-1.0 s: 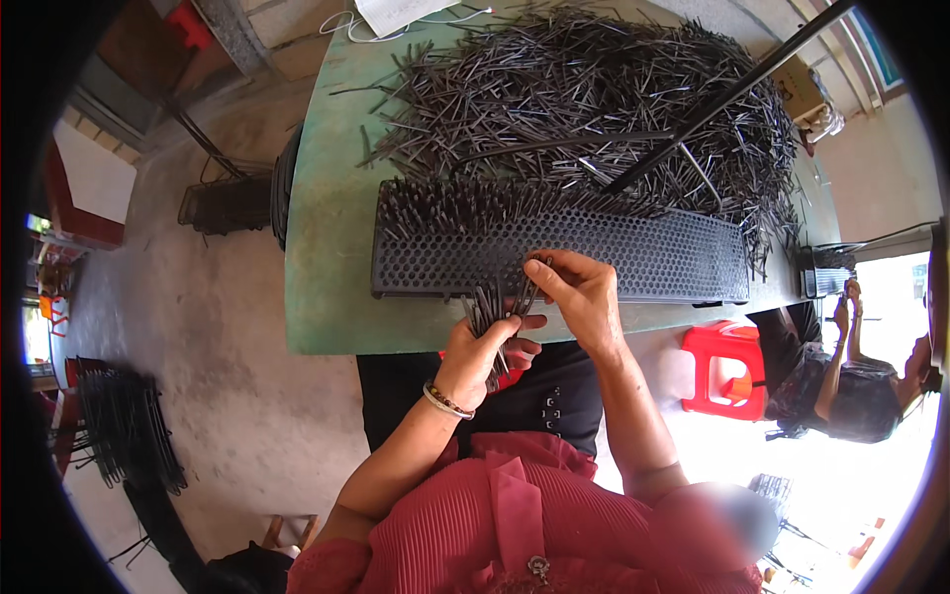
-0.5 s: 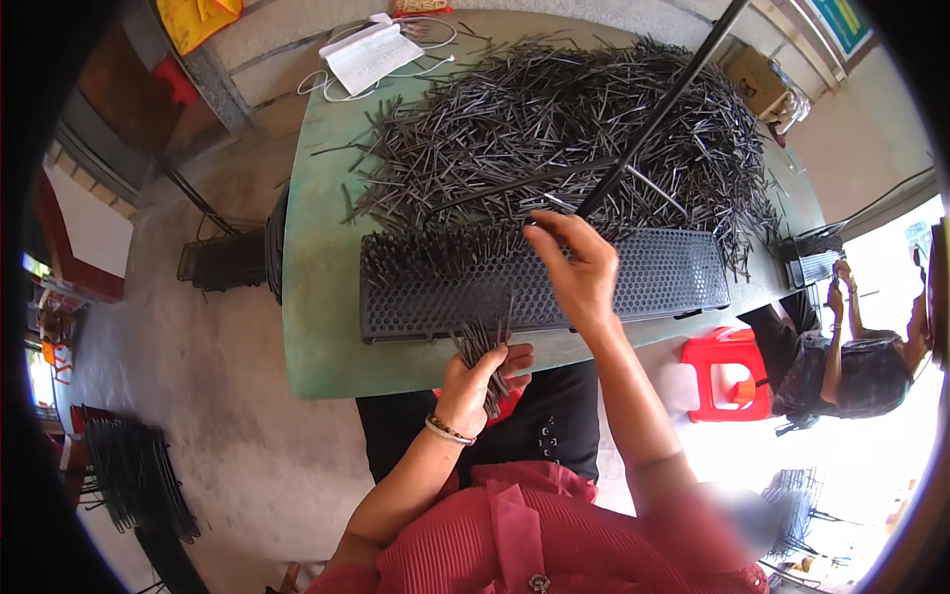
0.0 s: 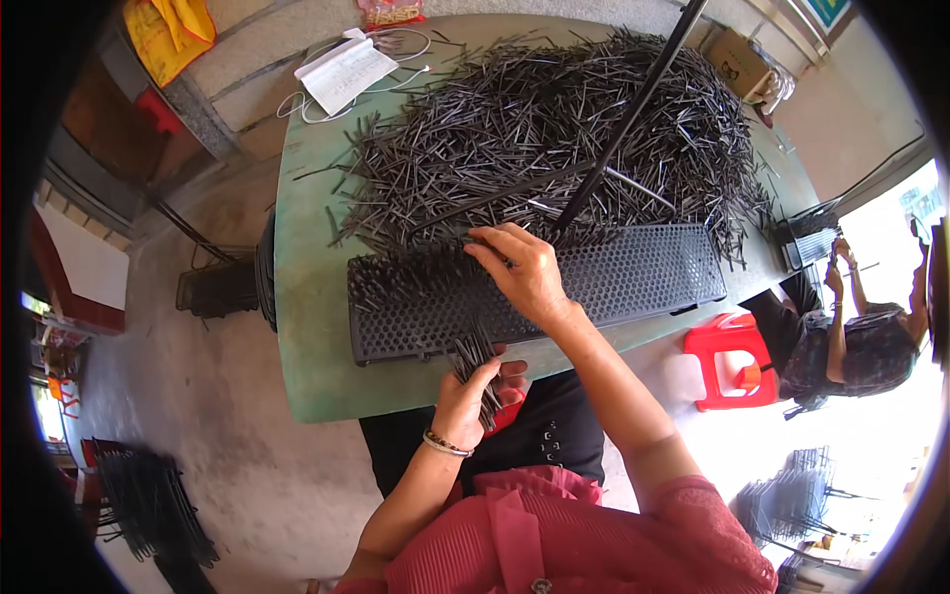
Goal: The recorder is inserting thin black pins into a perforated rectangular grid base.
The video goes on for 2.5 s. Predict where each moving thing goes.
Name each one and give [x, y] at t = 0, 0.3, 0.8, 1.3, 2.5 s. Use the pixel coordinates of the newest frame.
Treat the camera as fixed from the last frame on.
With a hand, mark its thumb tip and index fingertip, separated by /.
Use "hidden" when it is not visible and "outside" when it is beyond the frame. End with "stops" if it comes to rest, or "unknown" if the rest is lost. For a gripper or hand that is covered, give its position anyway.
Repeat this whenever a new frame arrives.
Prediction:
single thin black pin: hidden hidden [481, 320] [521, 255] [498, 245]
right hand: [474, 252]/[476, 235] [470, 262]/[475, 242] [484, 327]/[489, 307] [525, 263]/[530, 247] [509, 256]/[504, 234]

